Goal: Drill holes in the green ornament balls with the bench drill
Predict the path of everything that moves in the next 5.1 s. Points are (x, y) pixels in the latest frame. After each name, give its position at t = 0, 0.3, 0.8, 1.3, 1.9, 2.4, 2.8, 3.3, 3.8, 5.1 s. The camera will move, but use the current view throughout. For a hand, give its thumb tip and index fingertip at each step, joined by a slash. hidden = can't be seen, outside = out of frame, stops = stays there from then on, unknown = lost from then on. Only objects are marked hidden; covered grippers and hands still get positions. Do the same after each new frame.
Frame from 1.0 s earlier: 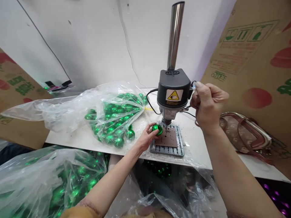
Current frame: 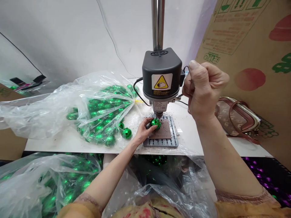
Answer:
drill feed lever: (181, 95) (181, 95) (179, 98) (180, 102) (181, 104) (179, 97) (179, 98) (179, 97) (181, 96) (180, 99)
green ornament ball: (156, 124) (159, 125) (158, 124) (158, 124) (158, 124) (154, 156) (146, 165) (146, 165) (146, 165) hidden
green ornament ball: (127, 134) (127, 134) (127, 134) (127, 134) (127, 134) (127, 134) (127, 131) (153, 125) (156, 123) (160, 125)
left hand: (157, 125)/(154, 119) (162, 129)/(159, 120) (163, 130)/(159, 121) (163, 130)/(159, 121) (163, 130)/(159, 121) (166, 169)/(162, 151) (129, 134)/(133, 130) (152, 119)/(153, 119) (159, 127)/(156, 117) (163, 130)/(159, 121)
right hand: (191, 63)/(196, 88) (191, 63)/(197, 88) (193, 84)/(196, 108) (187, 107)/(197, 122) (182, 113)/(196, 125) (191, 73)/(197, 96) (191, 74)/(195, 95) (191, 73)/(197, 96) (193, 71)/(196, 97) (188, 102)/(201, 118)

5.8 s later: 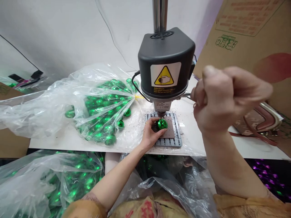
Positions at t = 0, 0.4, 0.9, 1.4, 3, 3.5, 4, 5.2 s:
green ornament ball: (162, 125) (157, 163) hidden hidden hidden hidden hidden hidden
green ornament ball: (127, 112) (127, 112) (130, 112) (155, 123) hidden (162, 125) (161, 124) hidden
green ornament ball: (120, 124) (120, 124) (120, 124) (120, 124) (120, 124) (120, 124) (120, 124) (151, 124)
left hand: (166, 128)/(159, 119) (166, 173)/(161, 155) (135, 113)/(134, 109) (157, 125)/(155, 116) unknown
right hand: (206, 72)/(212, 105) (209, 54)/(207, 90) (211, 54)/(210, 91) (212, 52)/(214, 90) (206, 96)/(212, 121) (195, 112)/(208, 128) unknown

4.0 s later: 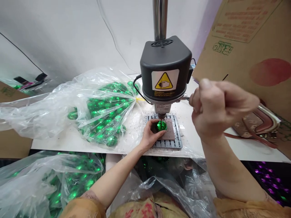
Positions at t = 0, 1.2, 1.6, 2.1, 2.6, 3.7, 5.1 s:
green ornament ball: (122, 130) (151, 126) (161, 123) (163, 127) (163, 127) (161, 127) hidden
green ornament ball: hidden hidden hidden hidden hidden (129, 111) (145, 114)
left hand: (165, 131)/(159, 122) (151, 121)/(152, 120) (161, 126)/(158, 117) (166, 132)/(160, 122) (166, 132)/(160, 122) (166, 131)/(159, 122) (143, 110)/(144, 108)

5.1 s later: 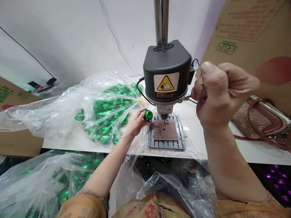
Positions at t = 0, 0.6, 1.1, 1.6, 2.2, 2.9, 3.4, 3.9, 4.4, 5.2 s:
drill feed lever: (189, 97) (190, 97) (190, 98) (190, 98) (190, 99) (189, 102) (190, 104) (189, 101) (187, 99) (187, 99)
green ornament ball: (148, 115) (162, 124) (162, 123) (164, 125) (165, 126) (165, 127) (166, 127) (165, 127) (162, 169) hidden
left hand: (146, 111)/(147, 109) (164, 127)/(159, 120) (165, 125)/(161, 119) (168, 130)/(162, 121) (169, 132)/(164, 122) (169, 131)/(163, 122) (169, 132)/(163, 122) (169, 130)/(163, 122) (161, 158)/(159, 150) (141, 116)/(140, 115)
right hand: (204, 67)/(215, 96) (204, 68)/(213, 98) (204, 69)/(213, 98) (205, 70)/(212, 98) (205, 85)/(213, 111) (198, 110)/(212, 127) (195, 117)/(207, 131) (199, 94)/(204, 116) (204, 75)/(204, 103) (206, 77)/(206, 106)

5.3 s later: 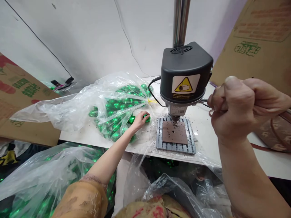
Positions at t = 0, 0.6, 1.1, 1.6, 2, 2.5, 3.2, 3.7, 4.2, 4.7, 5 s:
green ornament ball: (146, 118) (164, 123) (173, 128) (174, 128) (175, 128) (174, 129) (176, 146) hidden hidden hidden hidden
green ornament ball: (131, 119) (131, 119) (131, 119) (131, 119) (131, 119) (131, 119) (131, 119) (136, 117) (170, 124) (177, 127) (179, 128)
left hand: (149, 116)/(150, 115) (165, 123)/(163, 116) (176, 133)/(172, 122) (179, 133)/(173, 123) (179, 133)/(173, 123) (179, 133)/(173, 124) (184, 152)/(176, 141) (142, 121)/(145, 121) (167, 128)/(167, 118) (175, 131)/(172, 124) (178, 131)/(175, 124)
right hand: (229, 79)/(228, 109) (228, 82)/(233, 111) (228, 82)/(237, 111) (228, 93)/(233, 120) (217, 106)/(229, 128) (212, 118)/(225, 135) (226, 64)/(233, 95) (230, 66)/(229, 97) (227, 69)/(235, 100) (229, 68)/(237, 101) (231, 68)/(237, 100)

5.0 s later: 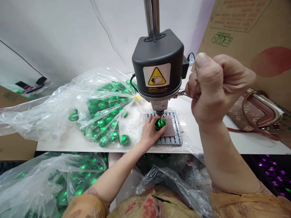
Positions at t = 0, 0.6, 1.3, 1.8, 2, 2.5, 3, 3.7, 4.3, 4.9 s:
green ornament ball: (160, 124) (160, 123) (159, 123) (159, 123) (157, 135) (160, 164) hidden hidden hidden hidden
green ornament ball: (125, 114) (125, 114) (125, 114) (125, 114) (125, 114) (123, 114) (138, 113) (149, 118) (158, 121) (158, 122)
left hand: (165, 126)/(162, 119) (166, 126)/(160, 118) (166, 126)/(160, 119) (165, 126)/(159, 119) (168, 138)/(162, 131) (131, 117)/(135, 114) (139, 112)/(137, 107) (148, 115)/(146, 114) (161, 124)/(155, 117) (163, 126)/(153, 120)
right hand: (200, 57)/(209, 91) (196, 85)/(204, 112) (191, 108)/(203, 124) unknown

